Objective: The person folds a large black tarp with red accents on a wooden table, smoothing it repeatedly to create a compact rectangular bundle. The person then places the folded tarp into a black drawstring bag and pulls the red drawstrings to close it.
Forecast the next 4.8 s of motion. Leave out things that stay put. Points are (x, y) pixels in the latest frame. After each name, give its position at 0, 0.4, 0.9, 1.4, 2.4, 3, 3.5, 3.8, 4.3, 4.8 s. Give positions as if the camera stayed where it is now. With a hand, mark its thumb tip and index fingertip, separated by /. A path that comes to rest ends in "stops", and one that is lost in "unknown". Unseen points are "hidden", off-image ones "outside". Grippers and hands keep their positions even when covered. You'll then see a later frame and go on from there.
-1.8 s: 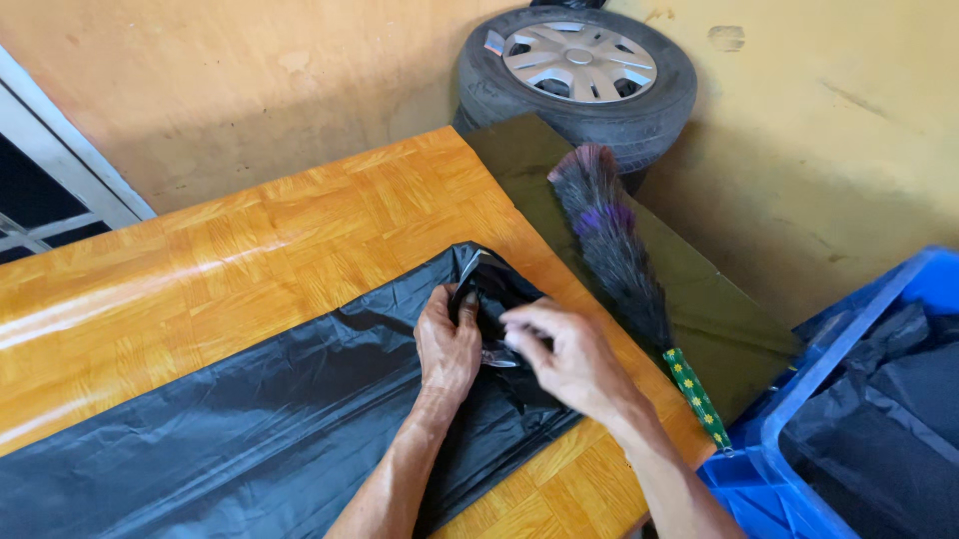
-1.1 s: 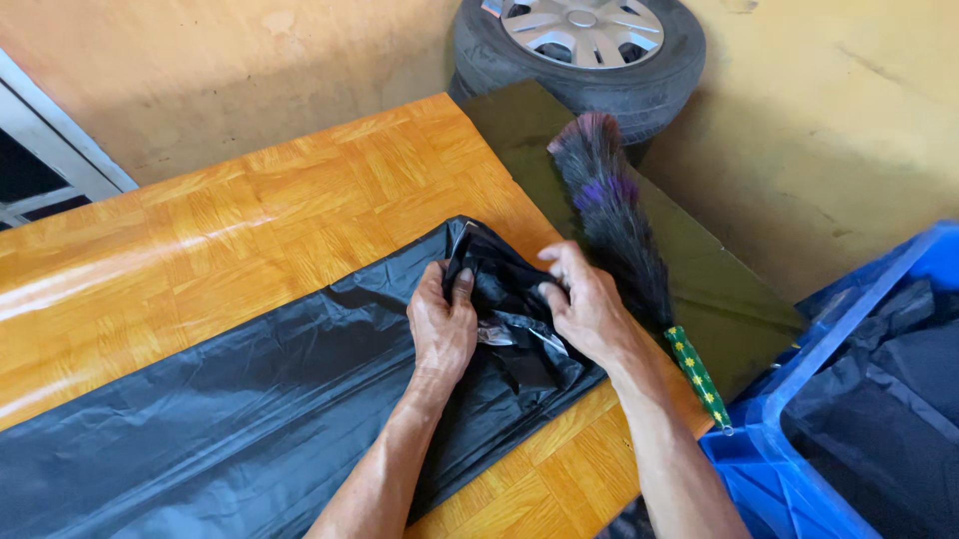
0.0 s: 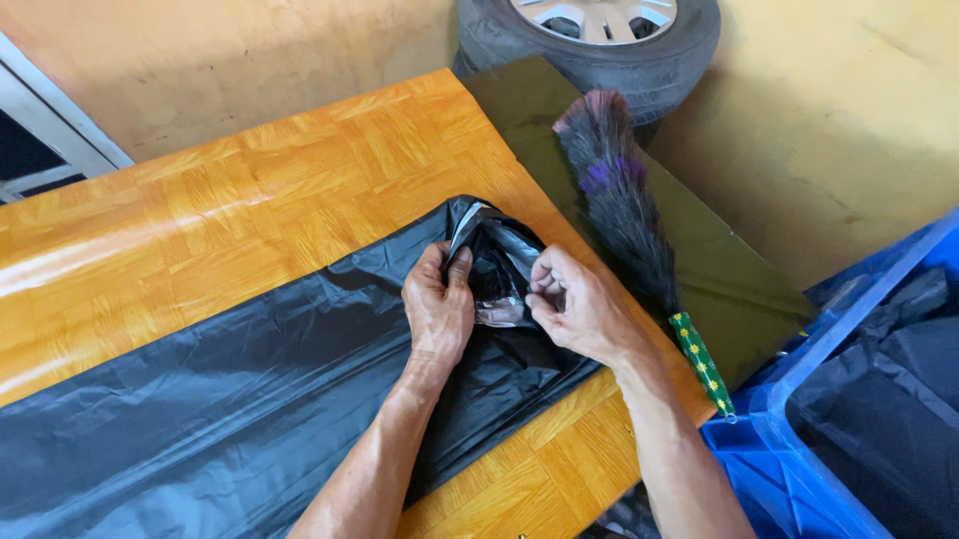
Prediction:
black tarp with red accent: (285, 389) (275, 396) (277, 396) (275, 397) (144, 459) (156, 462) (245, 407) (277, 398) (299, 385) (325, 367)
left hand: (459, 251)/(466, 254) (462, 250)/(470, 253) (522, 276)/(473, 234) (523, 275)/(489, 242) (491, 259)/(490, 249) (483, 256)/(483, 240) (486, 264)/(468, 241) (467, 256)/(455, 236) (473, 256)/(460, 247) (468, 262)/(459, 248)
right hand: (527, 299)/(537, 284) (511, 312)/(540, 326) (525, 292)/(554, 301) (510, 298)/(537, 305) (532, 270)/(542, 263) (528, 272)/(538, 256) (496, 314)/(485, 294) (527, 283)/(527, 258) (585, 248)/(578, 236) (557, 283)/(552, 267)

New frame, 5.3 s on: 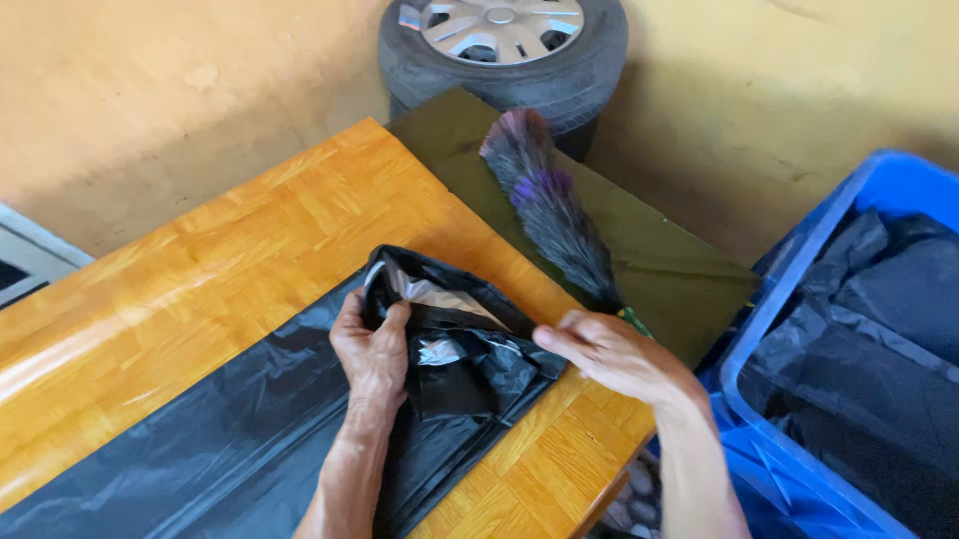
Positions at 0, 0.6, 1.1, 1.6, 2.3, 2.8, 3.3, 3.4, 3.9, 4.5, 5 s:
black tarp with red accent: (277, 445) (236, 470) (212, 479) (226, 465) (203, 506) outside outside outside outside outside outside
left hand: (403, 305)/(391, 291) (408, 294)/(394, 285) (387, 276)/(388, 274) (378, 285)/(402, 275) (325, 303)/(331, 287) (225, 398)/(188, 375) outside outside/(0, 524) outside/(12, 506) outside outside
right hand: (539, 330)/(554, 357) (525, 346)/(526, 346) (520, 350)/(554, 360) (556, 332)/(556, 317) (398, 310)/(406, 277) (397, 322)/(404, 268) (280, 386)/(278, 321) (134, 505)/(119, 440) (198, 432)/(215, 357) (361, 296)/(406, 247) (349, 299)/(396, 241)

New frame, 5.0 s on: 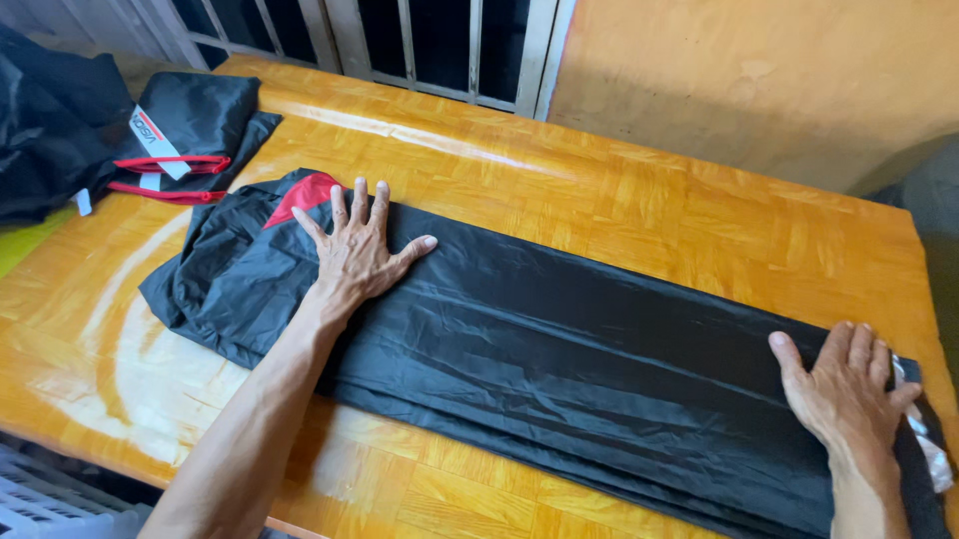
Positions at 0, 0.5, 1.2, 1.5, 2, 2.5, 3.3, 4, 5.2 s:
black tarp with red accent: (509, 347) (503, 335) (563, 363) (499, 342) (493, 352) (461, 339) (457, 320) (462, 322) (443, 322)
left hand: (434, 240)/(382, 184) (512, 320)/(505, 258) (515, 341)/(504, 266) (470, 351)/(464, 292) (397, 349)/(382, 281) (318, 305)/(297, 259) (336, 250)/(343, 220) (332, 199)/(315, 178) (165, 269)/(177, 280)
right hand: (778, 332)/(850, 330) (797, 333)/(858, 320) (795, 484)/(849, 444) (787, 476)/(828, 438) (570, 395)/(605, 346) (375, 344)/(395, 287) (326, 278)/(333, 235) (300, 270)/(323, 229) (267, 297)/(317, 230)

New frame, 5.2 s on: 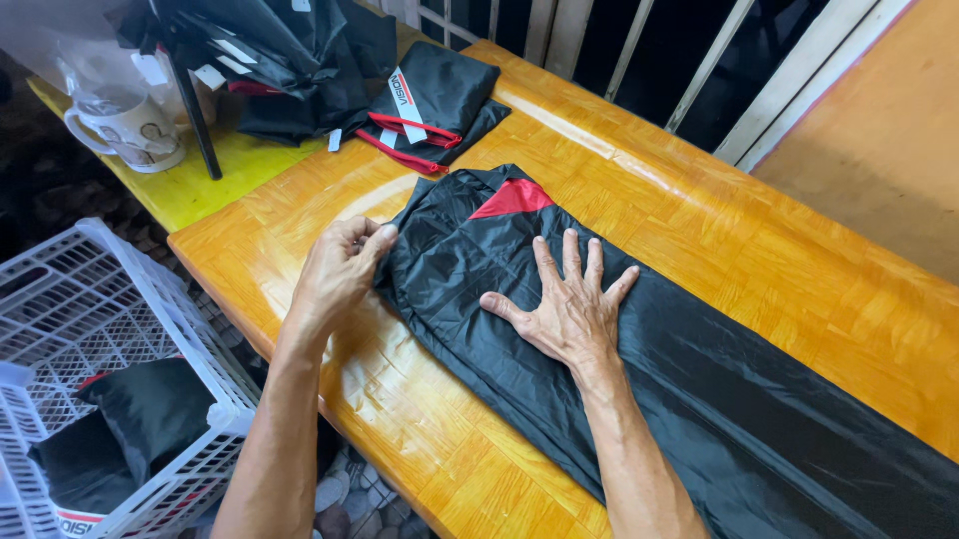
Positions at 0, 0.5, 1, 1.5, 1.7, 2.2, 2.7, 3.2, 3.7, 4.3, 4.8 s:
black tarp with red accent: (637, 382) (633, 381) (634, 382) (636, 382) (630, 382) (644, 394) (672, 419) (691, 426) (705, 407) (696, 446) (689, 451)
left hand: (395, 231)/(394, 242) (401, 241)/(402, 250) (393, 244)/(372, 236) (418, 273)/(406, 253) (419, 282)/(412, 274) (417, 259)/(417, 229) (551, 343)/(535, 333) outside/(796, 516) outside/(783, 467) outside/(736, 491) (586, 463)/(604, 362)
right hand: (484, 293)/(538, 242) (482, 295)/(537, 241) (483, 296)/(538, 241) (485, 299)/(538, 240) (483, 299)/(538, 242) (484, 295)/(540, 239) (612, 271)/(625, 237) (764, 388)/(768, 345) (783, 373)/(816, 361) outside/(762, 499) outside/(742, 502)

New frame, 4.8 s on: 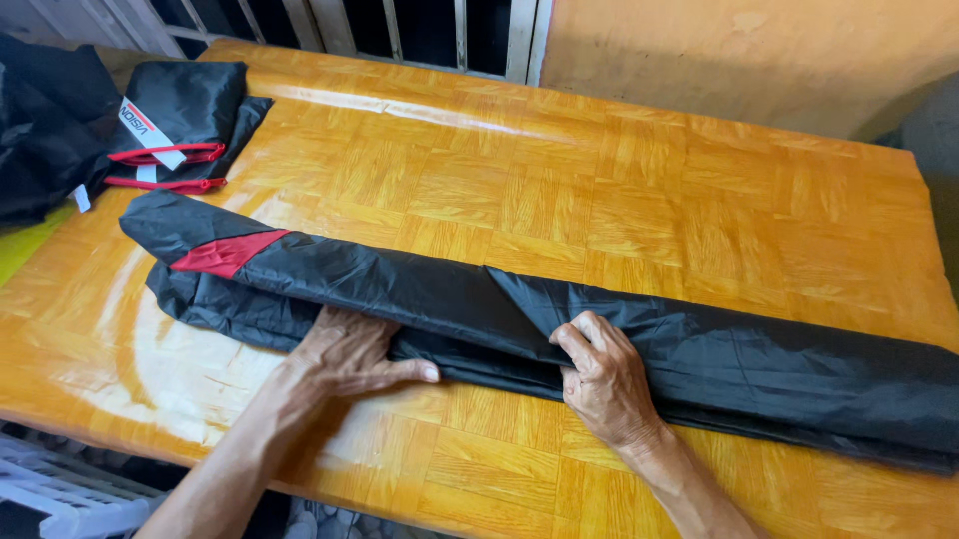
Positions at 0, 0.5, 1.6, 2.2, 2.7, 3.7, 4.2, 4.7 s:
black tarp with red accent: (509, 326) (509, 332) (521, 333) (524, 337) (504, 331) (502, 337) (479, 337) (468, 339)
left hand: (433, 378)/(423, 289) (435, 352)/(424, 347) (495, 350)/(531, 326) (503, 355)/(531, 332) (496, 375)/(523, 337) (476, 314)/(448, 267) (404, 293)/(374, 248) (327, 285)/(298, 247)
right hand: (588, 370)/(557, 345) (566, 358)/(554, 345) (618, 403)/(649, 344) (951, 484)/outside (537, 315)/(549, 278) (531, 330)/(545, 280) (515, 327)/(542, 280) (361, 324)/(374, 267)

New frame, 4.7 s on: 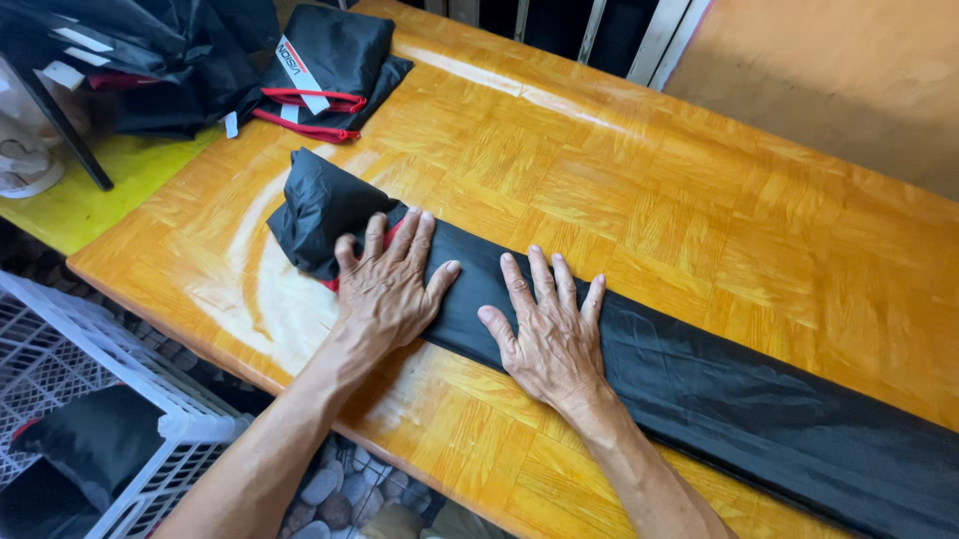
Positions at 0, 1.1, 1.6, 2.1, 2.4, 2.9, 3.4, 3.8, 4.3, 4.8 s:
black tarp with red accent: (584, 352) (546, 321) (542, 314) (555, 330) (590, 354) (597, 348) (609, 349) (653, 363) (688, 377) (695, 377)
left hand: (454, 264)/(430, 220) (405, 240)/(364, 186) (409, 233)/(334, 180) (446, 264)/(440, 211) (469, 291)/(444, 218) (555, 314)/(557, 255) (584, 347)/(581, 268) (687, 421)/(717, 343) (828, 480)/(855, 408) (874, 518)/(909, 433)
right hand: (485, 311)/(505, 258) (390, 292)/(419, 228) (388, 291)/(419, 230) (408, 301)/(426, 228) (466, 335)/(514, 255) (521, 354)/(575, 277) (676, 406)/(745, 337) (711, 416)/(773, 347) (885, 451)/outside (870, 440)/(927, 402)

